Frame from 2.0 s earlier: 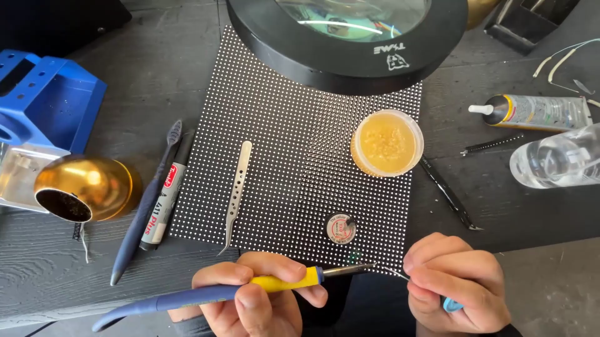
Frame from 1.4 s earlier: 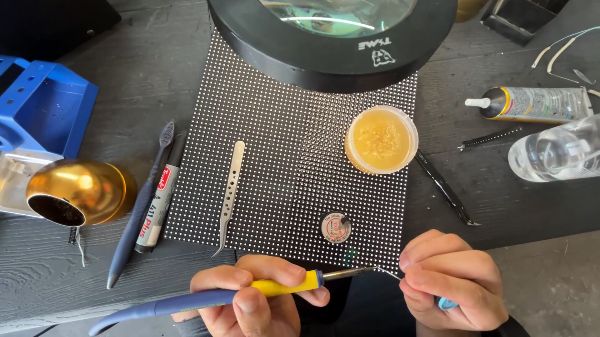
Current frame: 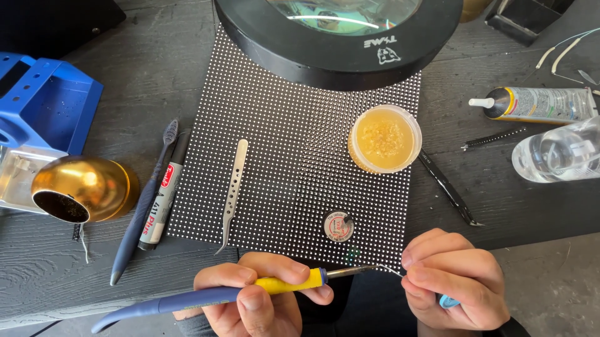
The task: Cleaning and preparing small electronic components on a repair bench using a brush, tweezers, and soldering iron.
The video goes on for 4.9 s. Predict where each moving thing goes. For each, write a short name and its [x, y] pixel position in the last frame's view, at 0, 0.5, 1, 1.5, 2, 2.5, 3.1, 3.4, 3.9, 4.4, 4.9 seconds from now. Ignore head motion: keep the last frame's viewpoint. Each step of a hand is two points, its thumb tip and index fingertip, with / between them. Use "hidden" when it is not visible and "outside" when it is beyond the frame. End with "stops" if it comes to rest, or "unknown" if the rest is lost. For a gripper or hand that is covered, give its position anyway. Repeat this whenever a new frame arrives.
blue and yellow soldering iron: [261, 286] [262, 286] [278, 299] outside outside outside outside [317, 313] [320, 304] [329, 304] [323, 302]
light blue solder wire spool: [448, 300] [452, 298] outside outside [594, 175] [594, 175] [594, 175] hidden hidden hidden hidden
black tweezers: [449, 189] [449, 189] [449, 189] [449, 189] [440, 187] [549, 145] [467, 254] [432, 277] [417, 264] [410, 260] [409, 261]
left hand: [246, 292]/[250, 276] [248, 292]/[252, 276] [271, 321]/[253, 295] outside/[239, 327] outside outside/[225, 326] [265, 334]/[291, 312] [332, 312]/[304, 317] [331, 300]/[297, 315] [326, 311]/[313, 313] [325, 304]/[311, 308]
right hand: [413, 282]/[416, 272] [417, 281]/[421, 271] outside outside [453, 230]/[466, 214] [560, 180]/[562, 178] [445, 273]/[442, 242] [383, 273]/[384, 248] [362, 252]/[370, 241] [356, 247]/[363, 241] [354, 251]/[363, 242]

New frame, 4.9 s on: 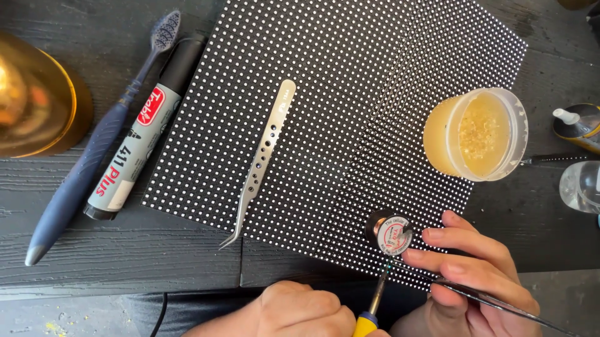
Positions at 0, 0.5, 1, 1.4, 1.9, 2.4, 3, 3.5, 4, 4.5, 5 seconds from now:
black tweezers: [488, 300] [485, 299] [484, 298] [484, 298] [484, 298] [484, 298] [483, 297] [494, 290] stops
left hand: [366, 325]/[350, 330] [370, 323]/[345, 327] [368, 320]/[340, 327] [367, 324]/[344, 327] [344, 318]/[351, 326] [371, 318]/[345, 327] [375, 320]/[348, 325] [377, 320]/[347, 331] [381, 322]/[350, 324] stops
right hand: [451, 288]/[453, 274] [450, 285]/[451, 274] [453, 282]/[449, 273] [453, 282]/[450, 274] [456, 283]/[451, 273] [454, 283]/[450, 272] [449, 277]/[449, 271] [463, 281]/[459, 265] [464, 278]/[461, 269] stops

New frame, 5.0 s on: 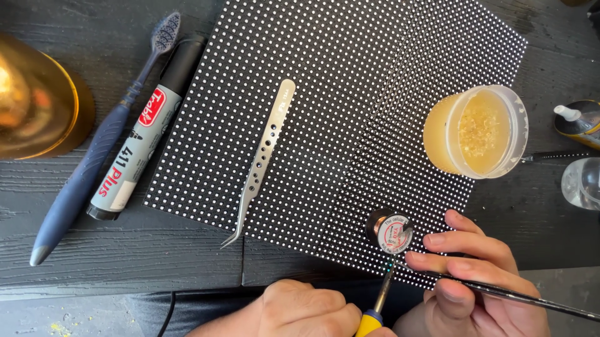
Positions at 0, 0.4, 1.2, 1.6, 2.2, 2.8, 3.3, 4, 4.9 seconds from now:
blue and yellow soldering iron: [369, 323] [367, 323] [365, 323] [366, 323] [364, 323] [363, 314] stops
left hand: [383, 329]/[352, 324] [371, 334]/[353, 324] [375, 323]/[342, 334] [378, 331]/[343, 332] [375, 331]/[346, 327] [369, 317]/[383, 323] [368, 314]/[382, 324] [369, 316]/[385, 324] [362, 316]/[379, 327]
right hand: [463, 277]/[452, 272] [456, 277]/[448, 272] [455, 278]/[447, 272] [458, 280]/[450, 270] [454, 278]/[448, 272] [452, 279]/[446, 272] [451, 275]/[445, 271] [448, 277]/[444, 269] [452, 273]/[449, 269]

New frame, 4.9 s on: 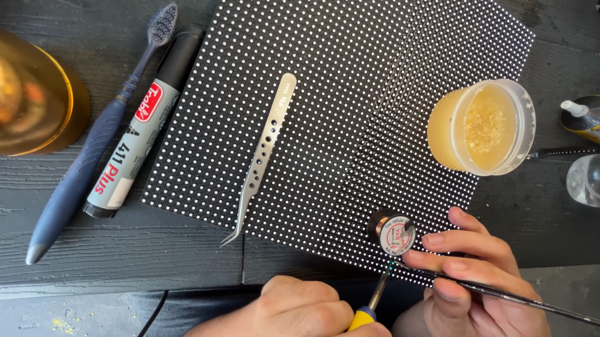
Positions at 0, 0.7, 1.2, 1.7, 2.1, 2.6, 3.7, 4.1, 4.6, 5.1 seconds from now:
left hand: [364, 318]/[381, 330] [355, 329]/[380, 321] [355, 326]/[383, 326] [365, 320]/[384, 328] [363, 323]/[383, 329] [351, 335]/[373, 326] [365, 315]/[379, 332] [362, 313]/[372, 328] [366, 323]/[384, 330] [365, 320]/[384, 329]

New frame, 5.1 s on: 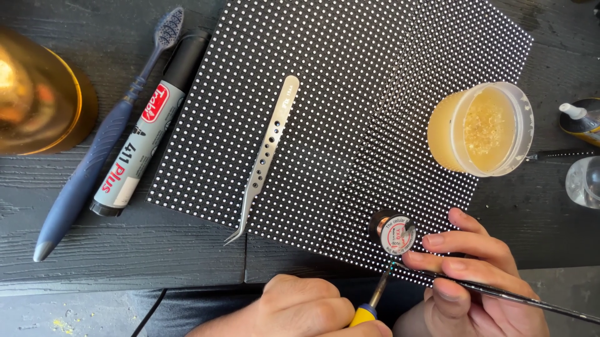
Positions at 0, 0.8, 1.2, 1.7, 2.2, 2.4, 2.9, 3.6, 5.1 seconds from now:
blue and yellow soldering iron: [363, 317] [363, 319] [357, 321] outside outside outside outside outside [353, 311]
light blue solder wire spool: hidden hidden hidden outside outside outside outside [498, 311] [465, 306]
black tweezers: [494, 292] [495, 292] [510, 292] [567, 238] [517, 214] stops
left hand: [365, 319]/[384, 328] [367, 318]/[384, 329] [361, 331]/[373, 330] unknown
right hand: [456, 275]/[448, 272] [455, 274]/[447, 272] [472, 291]/[471, 268] [577, 293]/[585, 275] [578, 275]/outside outside outside [464, 291]/[472, 279] [418, 272]/[422, 261]

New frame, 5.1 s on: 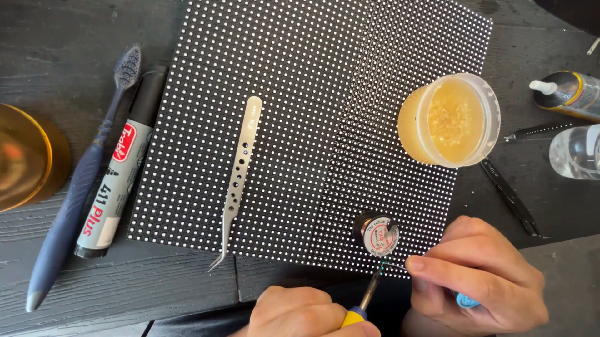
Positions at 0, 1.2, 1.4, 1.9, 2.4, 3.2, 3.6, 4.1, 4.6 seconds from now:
left hand: [363, 310]/[375, 322] [356, 319]/[371, 323] [358, 318]/[372, 320] [359, 319]/[373, 321] [360, 314]/[373, 322] [358, 314]/[372, 324] [338, 302]/[341, 331] [341, 301]/[325, 328] [328, 305]/outside

